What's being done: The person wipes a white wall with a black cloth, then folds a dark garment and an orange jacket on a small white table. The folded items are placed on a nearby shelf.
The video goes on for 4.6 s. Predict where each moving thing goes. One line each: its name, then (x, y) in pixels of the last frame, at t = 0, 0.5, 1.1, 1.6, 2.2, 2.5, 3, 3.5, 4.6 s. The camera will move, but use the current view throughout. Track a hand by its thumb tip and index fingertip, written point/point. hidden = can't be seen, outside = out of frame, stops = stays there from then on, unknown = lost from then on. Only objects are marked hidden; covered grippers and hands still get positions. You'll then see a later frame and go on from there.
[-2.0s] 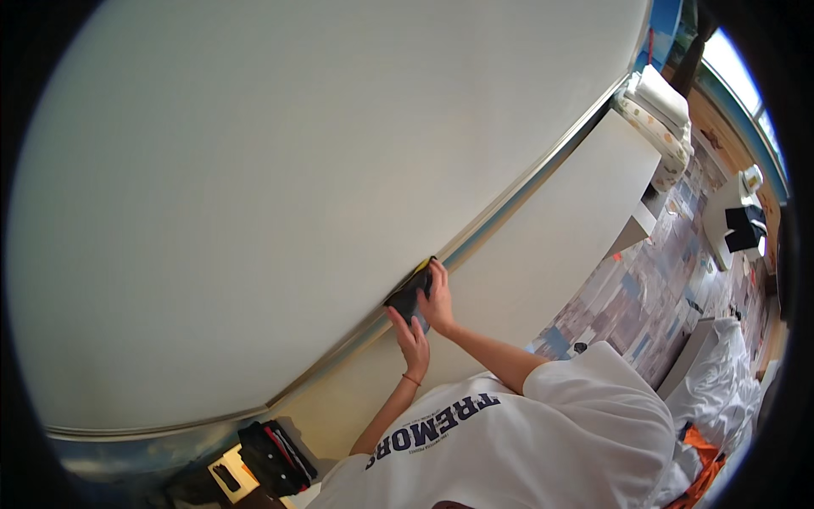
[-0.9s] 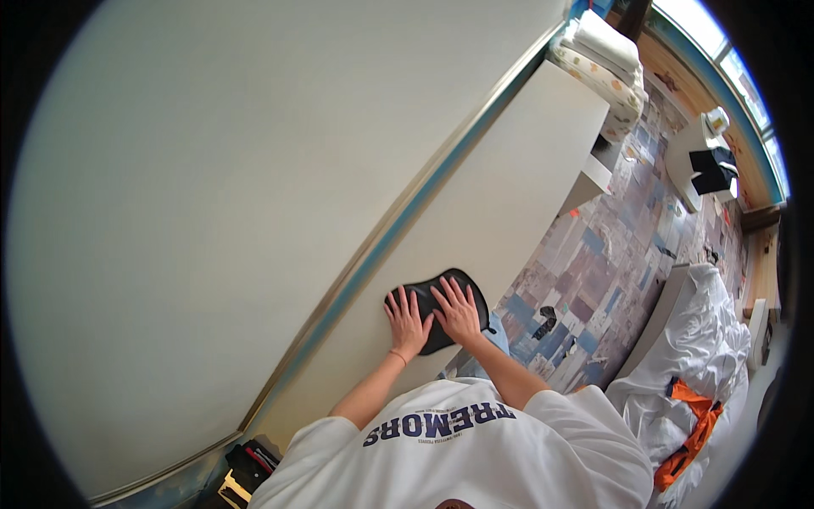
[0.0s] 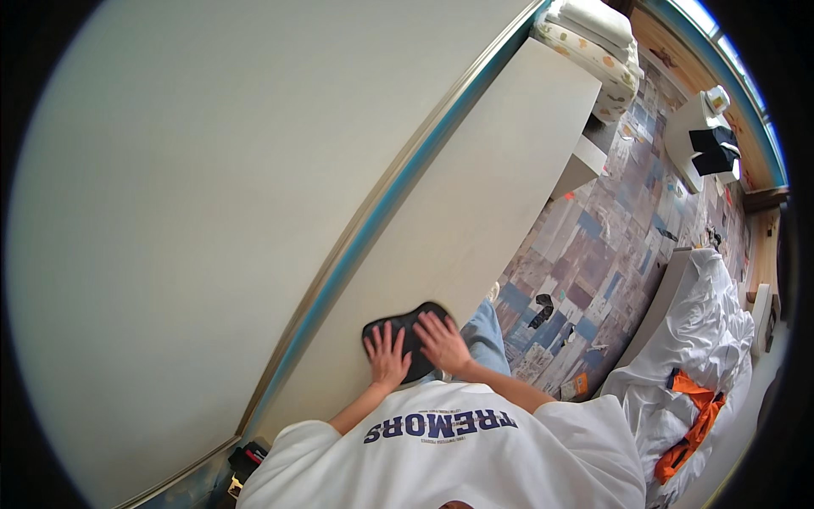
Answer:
black and yellow cleaning cloth: (411, 341) (430, 289) (467, 206) (457, 246) (488, 211) (511, 139) (529, 76) (549, 102) (489, 124)
left hand: (409, 354)/(400, 329) (430, 299)/(428, 265) (463, 215)/(464, 182) (454, 262)/(446, 229) (489, 210)/(467, 189) (514, 144)/(493, 121) (539, 87)/(522, 66) (561, 121)/(551, 96) (471, 143)/(468, 128)
right hand: (422, 352)/(416, 325) (440, 299)/(446, 272) (472, 217)/(479, 189) (468, 256)/(465, 226) (495, 204)/(493, 181) (517, 133)/(516, 112) (528, 66)/(527, 50) (554, 96)/(554, 77) (505, 111)/(500, 108)

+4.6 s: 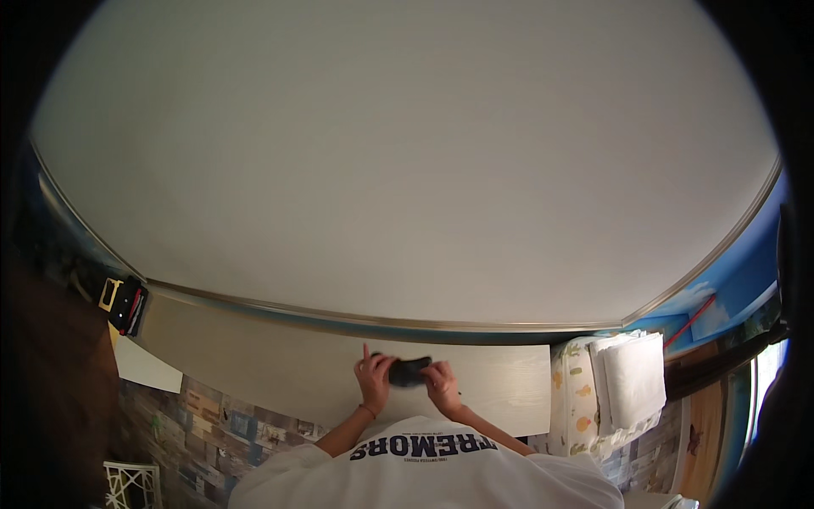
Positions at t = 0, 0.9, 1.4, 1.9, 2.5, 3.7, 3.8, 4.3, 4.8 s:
black and yellow cleaning cloth: (407, 372) (436, 204) (400, 190) (313, 84) (292, 152) (375, 217) (386, 259) (407, 230) (447, 293)
left hand: (386, 367)/(394, 359) (450, 206)/(444, 172) (409, 189)/(397, 153) (318, 77)/(289, 28) (301, 146)/(273, 108) (392, 213)/(377, 183) (401, 259)/(395, 238) (429, 230)/(426, 199) (455, 303)/(466, 285)
right hand: (428, 377)/(422, 372) (462, 208)/(462, 175) (416, 190)/(409, 157) (335, 73)/(313, 30) (315, 159)/(293, 122) (403, 230)/(396, 203) (403, 275)/(400, 256) (437, 246)/(452, 219) (464, 307)/(475, 292)

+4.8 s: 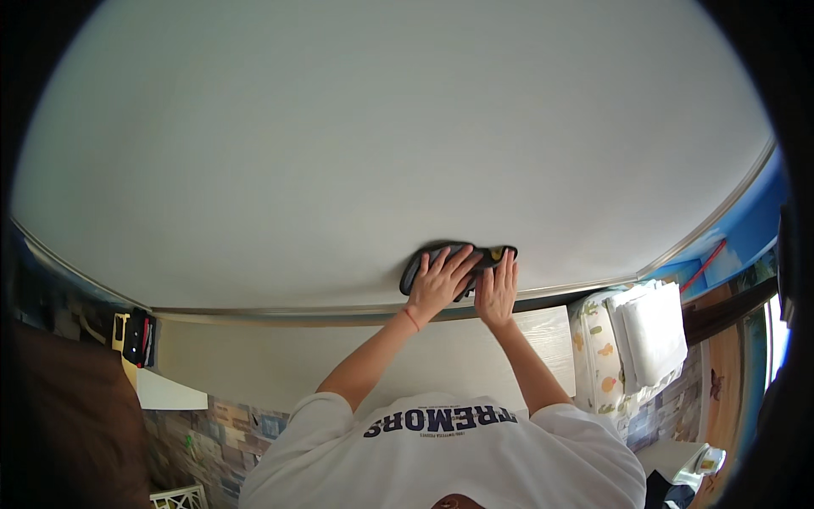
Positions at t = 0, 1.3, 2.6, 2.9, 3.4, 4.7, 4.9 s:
black and yellow cleaning cloth: (458, 266) (554, 51) (538, 204) (501, 279) (567, 252) (703, 163) (684, 210)
left hand: (467, 274)/(477, 255) (554, 51)/outside (526, 212)/(521, 186) (494, 284)/(497, 268) (563, 257)/(579, 240) (690, 169)/(710, 149) (671, 212)/(692, 197)
right hand: (478, 278)/(488, 261) (566, 17)/outside (560, 197)/(577, 174) (510, 282)/(507, 267) (576, 251)/(594, 238) (719, 144)/(741, 137) (703, 199)/(723, 194)

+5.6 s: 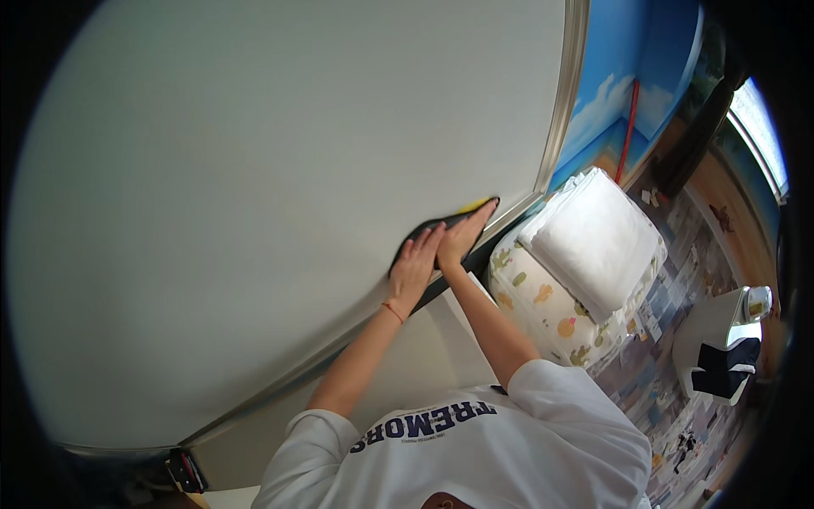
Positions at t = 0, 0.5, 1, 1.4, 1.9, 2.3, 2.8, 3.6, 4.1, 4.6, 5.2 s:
black and yellow cleaning cloth: (443, 238) (498, 180) (505, 232) (452, 277) (373, 338) (419, 300) (370, 340) (281, 393) (344, 365) (358, 415) (349, 398)
left hand: (430, 252)/(440, 225) (472, 210)/(485, 181) (491, 248)/(503, 225) (439, 300)/(445, 279) (373, 356)/(366, 337) (429, 319)/(426, 297) (371, 354)/(353, 339) (282, 386)/(265, 395) (361, 374)/(343, 363) (369, 419)/(349, 409) (361, 402)/(349, 386)
right hand: (465, 213)/(492, 199) (514, 145)/(543, 124) (521, 216)/(541, 199) (460, 273)/(481, 245) (367, 352)/(375, 321) (421, 305)/(429, 283) (396, 348)/(382, 324) (313, 394)/(293, 386) (365, 377)/(361, 369) (381, 396)/(378, 390) (380, 405)/(362, 394)

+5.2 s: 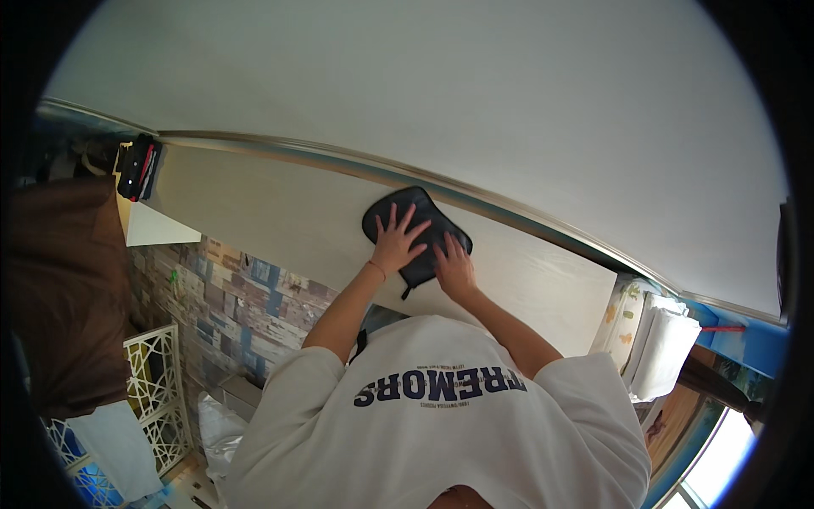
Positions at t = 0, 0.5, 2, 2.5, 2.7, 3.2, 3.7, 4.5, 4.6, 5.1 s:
black and yellow cleaning cloth: (417, 235) (415, 248) (484, 259) (502, 311) (528, 284) (536, 323) (572, 294) (480, 309) (455, 301) (434, 296)
left hand: (425, 249)/(429, 226) (416, 270)/(411, 241) (476, 279)/(484, 243) (494, 335)/(501, 301) (522, 300)/(529, 266) (527, 332)/(541, 305) (570, 307)/(585, 280) (457, 338)/(477, 307) (441, 333)/(453, 296) (395, 315)/(372, 300)
right hand: (438, 269)/(437, 246) (422, 252)/(420, 224) (489, 250)/(502, 232) (503, 313)/(517, 292) (532, 272)/(546, 254) (539, 319)/(556, 303) (584, 293)/(598, 279) (465, 328)/(487, 301) (446, 320)/(463, 289) (443, 319)/(441, 288)

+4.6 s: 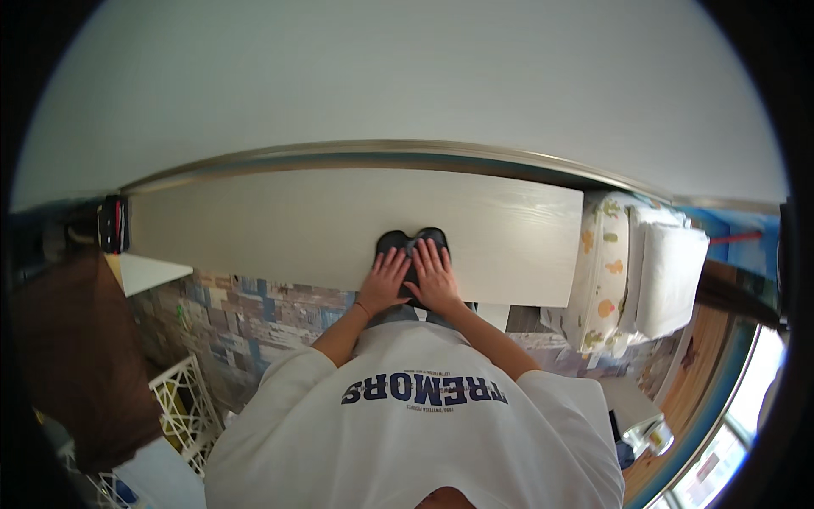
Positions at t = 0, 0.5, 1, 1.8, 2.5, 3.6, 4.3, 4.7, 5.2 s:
black and yellow cleaning cloth: (412, 263) (386, 263) (409, 251) (360, 243) (254, 231) (185, 225) (157, 231) stops
left hand: (408, 300)/(408, 259) (358, 290)/(331, 281) (391, 269)/(400, 250) (342, 253)/(339, 256) (247, 241)/(247, 249) (180, 235)/(181, 243) (154, 239)/(155, 246) (150, 240)/(151, 246) (145, 245)/(147, 247)
right hand: (406, 284)/(416, 249) (402, 284)/(390, 253) (400, 268)/(375, 263) (354, 251)/(337, 245) (257, 240)/(243, 235) unknown

